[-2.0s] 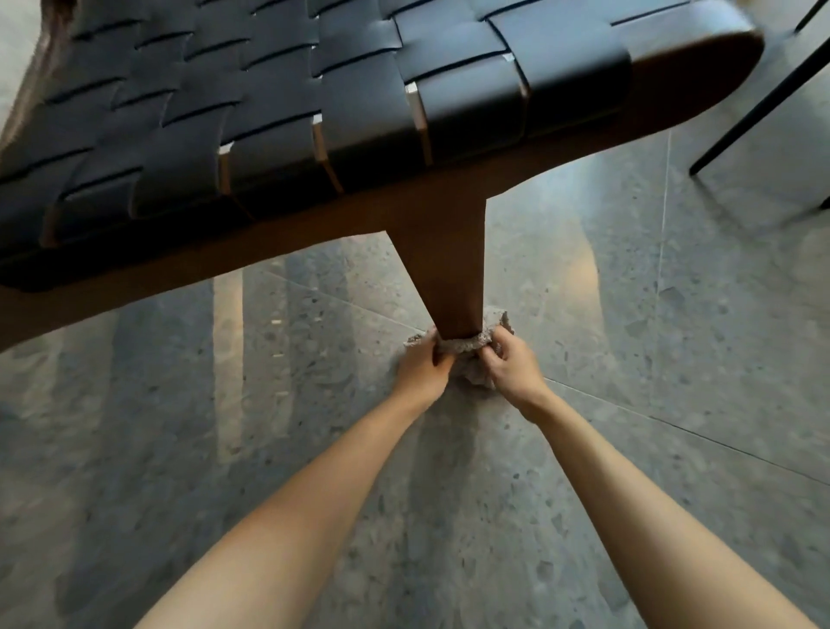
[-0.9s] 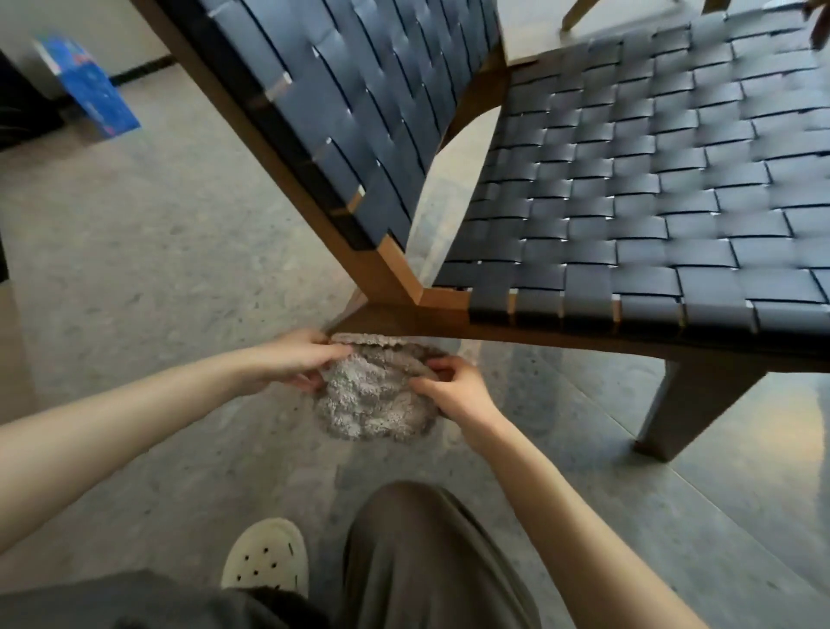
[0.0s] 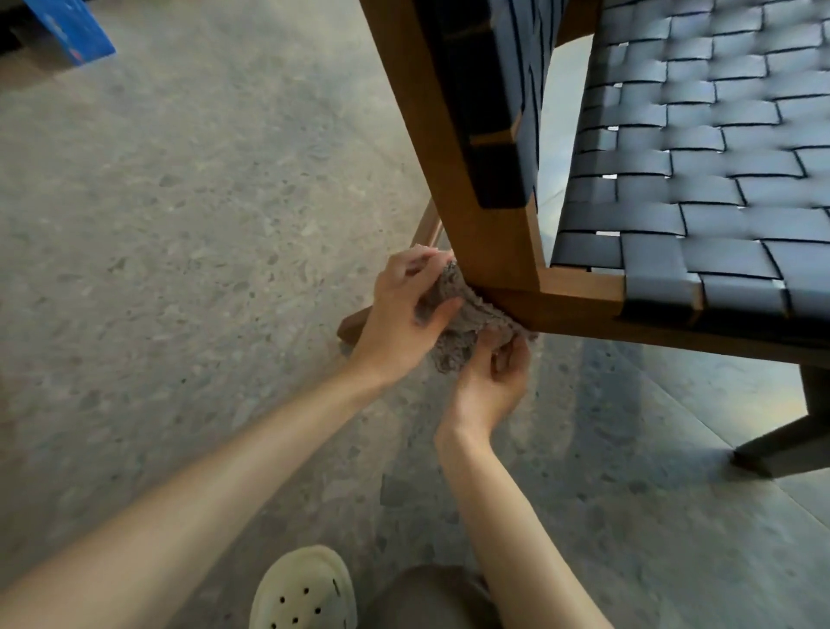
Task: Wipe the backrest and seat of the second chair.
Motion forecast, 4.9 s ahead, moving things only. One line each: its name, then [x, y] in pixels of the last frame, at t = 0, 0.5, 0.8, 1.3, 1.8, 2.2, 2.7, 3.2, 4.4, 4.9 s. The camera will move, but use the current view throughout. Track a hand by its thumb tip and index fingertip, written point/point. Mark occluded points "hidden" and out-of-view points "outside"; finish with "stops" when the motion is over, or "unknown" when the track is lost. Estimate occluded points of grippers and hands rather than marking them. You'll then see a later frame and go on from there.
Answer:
grey fluffy cleaning cloth: [467, 322] [419, 310] [377, 331] [355, 382] [325, 395] hidden hidden hidden hidden hidden
left hand: [457, 300]/[446, 262] [413, 311]/[412, 269] [365, 328]/[371, 288] [338, 363]/[336, 362] [302, 377]/[284, 366] unknown
right hand: [496, 330]/[503, 320] [439, 339]/[436, 322] [396, 349]/[391, 329] [365, 376]/[362, 380] [358, 373]/[356, 372] unknown

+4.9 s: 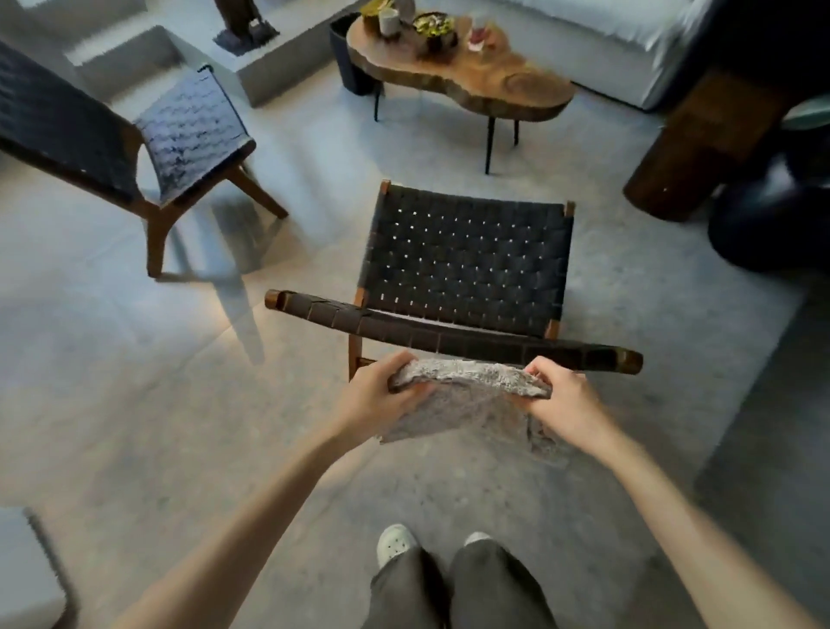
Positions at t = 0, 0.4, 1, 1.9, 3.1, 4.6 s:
grey fluffy cleaning cloth: [467, 399] [580, 404] [636, 403] [590, 382] [570, 407] [586, 365]
left hand: [434, 385]/[426, 375] [562, 433]/[571, 401] [548, 381]/[568, 352] [570, 397]/[581, 366] [560, 439]/[572, 384] [550, 364]/[563, 359]
right hand: [505, 395]/[521, 391] [593, 402]/[591, 396] [640, 403]/[670, 395] [590, 394]/[600, 375] [589, 401]/[596, 393] [605, 355]/[652, 373]

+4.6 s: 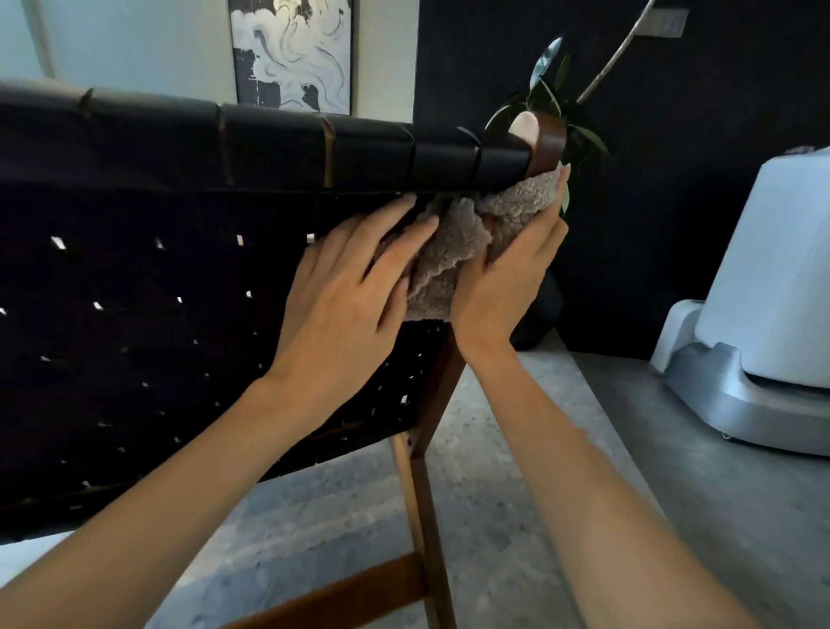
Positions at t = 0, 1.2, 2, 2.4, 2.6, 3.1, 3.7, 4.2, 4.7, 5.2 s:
grey fluffy cleaning cloth: [467, 236] [419, 413] [414, 467] [411, 463] [413, 477] [432, 553] [440, 590] [438, 624] outside [394, 579]
left hand: [402, 274]/[419, 212] [381, 445]/[402, 401] [398, 486]/[397, 445] [400, 481]/[390, 441] [404, 504]/[394, 463] [421, 562]/[416, 533] [390, 573]/[388, 535] [360, 594]/[357, 556] outside/[373, 557] [379, 541]/[378, 541]
right hand: [483, 209]/[568, 177] [412, 413]/[456, 390] [417, 450]/[421, 432] [420, 457]/[422, 438] [419, 475]/[420, 454] [449, 562]/[445, 551] [436, 538]/[443, 504] [422, 602]/[448, 569] [440, 579]/[457, 554] [402, 516]/[418, 500]

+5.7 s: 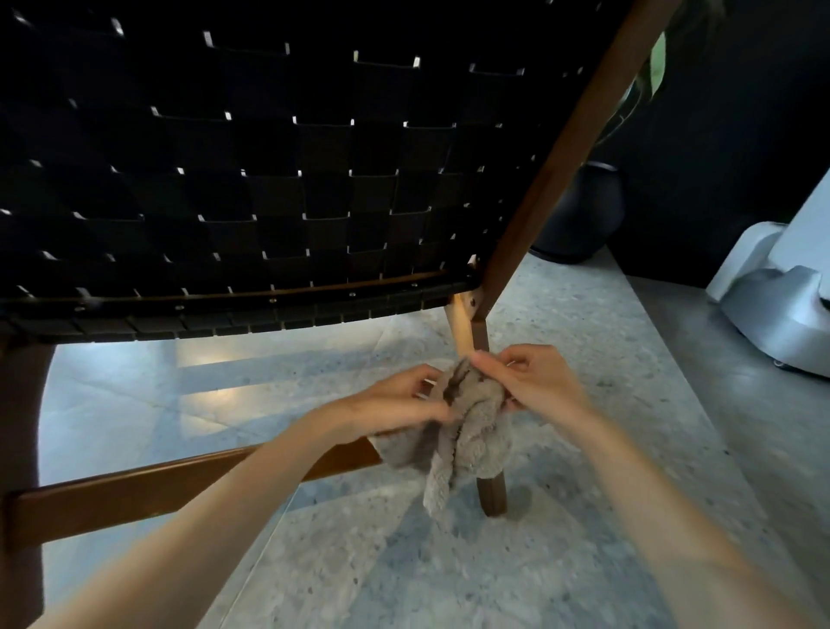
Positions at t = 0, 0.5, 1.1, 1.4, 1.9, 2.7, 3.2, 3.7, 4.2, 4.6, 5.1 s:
grey fluffy cleaning cloth: [462, 428] [408, 443] [403, 427] [395, 429] [405, 432] [355, 442] [129, 492] [215, 473] [412, 428] [397, 437] [429, 469]
left hand: [467, 411]/[459, 385] [409, 436]/[401, 407] [383, 399]/[370, 400] [375, 409]/[382, 397] [389, 443]/[386, 408] [343, 457]/[333, 422] [116, 496]/[107, 467] [203, 484]/[190, 454] [404, 444]/[396, 401] [374, 452]/[382, 422] [425, 508]/[419, 454]
right hand: [466, 355]/[479, 376] [451, 389]/[460, 388] [439, 384]/[432, 364] [421, 420]/[412, 400] [425, 415]/[408, 397] [363, 438]/[377, 421] [140, 482]/[157, 446] [231, 465]/[232, 434] [422, 433]/[424, 405] [425, 453]/[417, 419] [416, 469]/[435, 447]

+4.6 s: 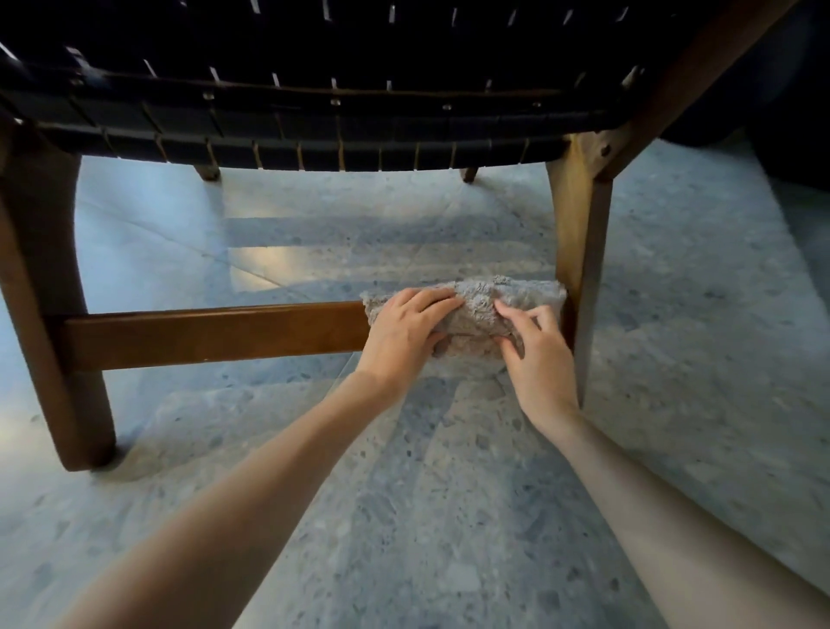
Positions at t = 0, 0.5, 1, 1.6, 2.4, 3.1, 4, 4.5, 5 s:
grey fluffy cleaning cloth: [472, 318] [510, 357] [510, 377] [508, 363] [435, 346] [124, 382] outside outside hidden
left hand: [443, 330]/[457, 297] [501, 398]/[498, 339] [422, 319]/[438, 281] [406, 329]/[418, 288] [285, 336]/[298, 300] [47, 401]/[42, 330] outside outside unknown
right hand: [503, 340]/[498, 300] [497, 355]/[518, 335] [529, 376]/[565, 366] [531, 347]/[550, 348] [437, 338]/[473, 345] [129, 358]/[143, 360] outside outside unknown

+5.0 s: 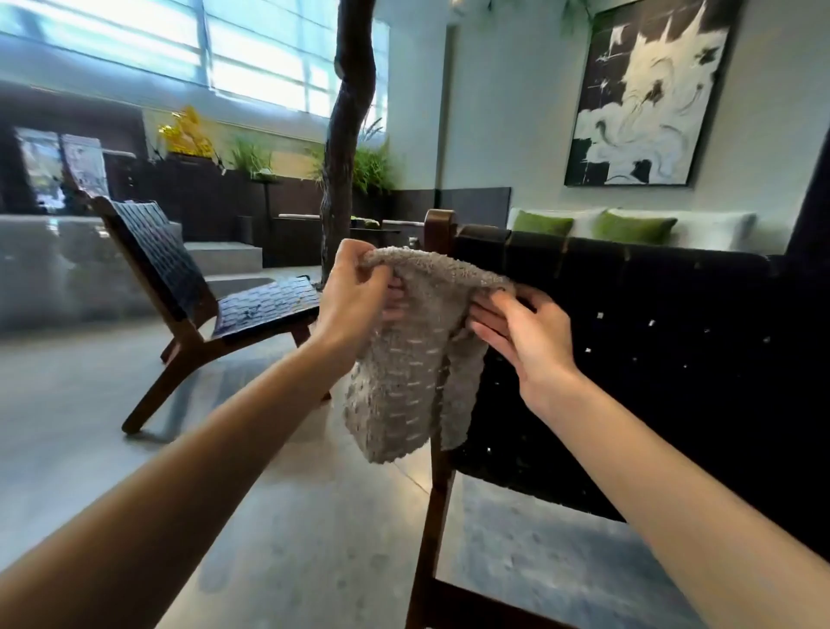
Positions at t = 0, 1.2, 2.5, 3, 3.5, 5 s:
grey fluffy cleaning cloth: [415, 348] [435, 442] [433, 540] outside outside outside
left hand: [384, 264]/[384, 257] [435, 416]/[439, 429] [430, 511]/[439, 517] outside [413, 621]/outside outside
right hand: [491, 291]/[493, 282] [451, 447]/[443, 462] [436, 539]/[435, 523] outside/[422, 625] [467, 619]/[468, 617] outside

